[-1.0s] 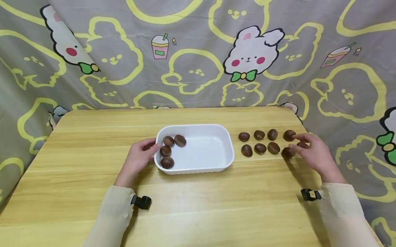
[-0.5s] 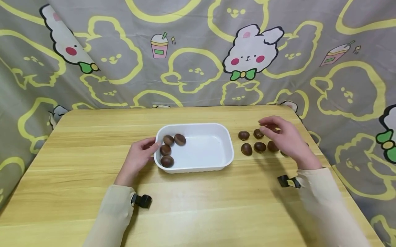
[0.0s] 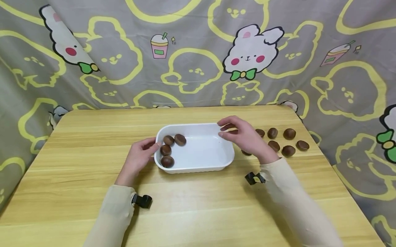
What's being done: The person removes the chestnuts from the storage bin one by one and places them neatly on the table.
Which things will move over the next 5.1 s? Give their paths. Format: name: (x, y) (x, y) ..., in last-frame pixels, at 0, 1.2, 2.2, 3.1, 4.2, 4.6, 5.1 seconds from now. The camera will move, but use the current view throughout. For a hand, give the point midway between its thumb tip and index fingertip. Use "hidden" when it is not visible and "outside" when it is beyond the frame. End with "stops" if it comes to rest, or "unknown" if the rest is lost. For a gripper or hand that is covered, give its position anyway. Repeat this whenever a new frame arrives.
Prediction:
brown chestnut: (167, 161) (166, 162) (170, 163) (174, 161) (213, 139) (223, 138) (238, 135)
right hand: (219, 129) (165, 159) (166, 166) (170, 162) (209, 138) (220, 137) (236, 134)

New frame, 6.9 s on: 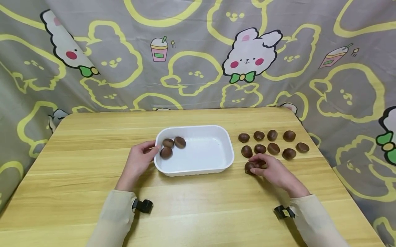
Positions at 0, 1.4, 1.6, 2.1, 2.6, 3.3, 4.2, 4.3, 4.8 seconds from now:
brown chestnut: (180, 142) (180, 142) (180, 142) (179, 142) (180, 147) (181, 153) (189, 147) (192, 146) (205, 142)
right hand: (251, 166) (190, 141) (185, 141) (178, 145) (178, 149) (179, 154) (188, 148) (190, 147) (204, 143)

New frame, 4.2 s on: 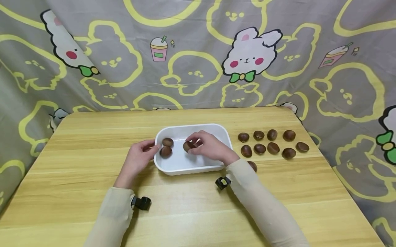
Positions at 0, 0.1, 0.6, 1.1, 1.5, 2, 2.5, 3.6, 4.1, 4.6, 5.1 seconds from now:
brown chestnut: (189, 146) (192, 145) (205, 142) (223, 136) (235, 136) (250, 140) (265, 150) (267, 165) stops
right hand: (187, 148) (190, 146) (204, 143) (223, 136) (235, 136) (251, 139) (266, 149) (267, 165) (268, 164) (257, 144) (212, 144)

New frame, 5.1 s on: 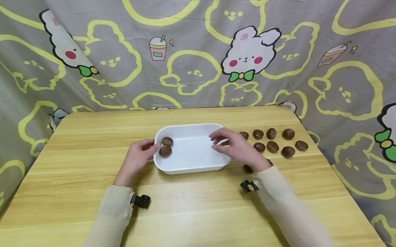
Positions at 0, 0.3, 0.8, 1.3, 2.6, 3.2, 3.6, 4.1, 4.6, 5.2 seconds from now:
brown chestnut: (165, 151) (165, 151) (165, 151) (166, 152) (168, 159) (179, 149) (189, 147) (209, 141) (221, 141) (246, 142)
right hand: (211, 143) (186, 147) (171, 152) (164, 155) (166, 160) (176, 151) (187, 148) (207, 143) (219, 142) (245, 142)

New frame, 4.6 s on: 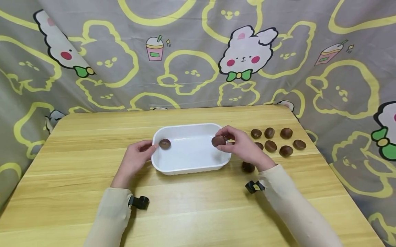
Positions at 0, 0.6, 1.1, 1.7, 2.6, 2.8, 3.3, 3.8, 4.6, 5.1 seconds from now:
brown chestnut: (218, 141) (244, 142) (268, 149) (281, 163) stops
right hand: (217, 142) (243, 142) (269, 150) (282, 163) (282, 160) (282, 153) (251, 136) (217, 130) (171, 133) (163, 142)

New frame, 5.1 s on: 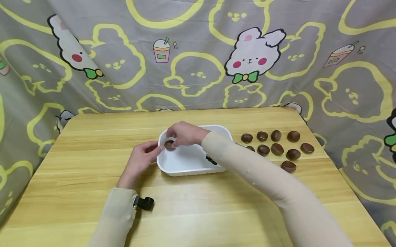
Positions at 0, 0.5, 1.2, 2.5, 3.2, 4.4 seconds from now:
brown chestnut: (170, 145) (170, 147) (177, 142) (226, 124) (247, 133) (305, 160)
right hand: (168, 143) (169, 149) (175, 145) (226, 125) (247, 133) (305, 159)

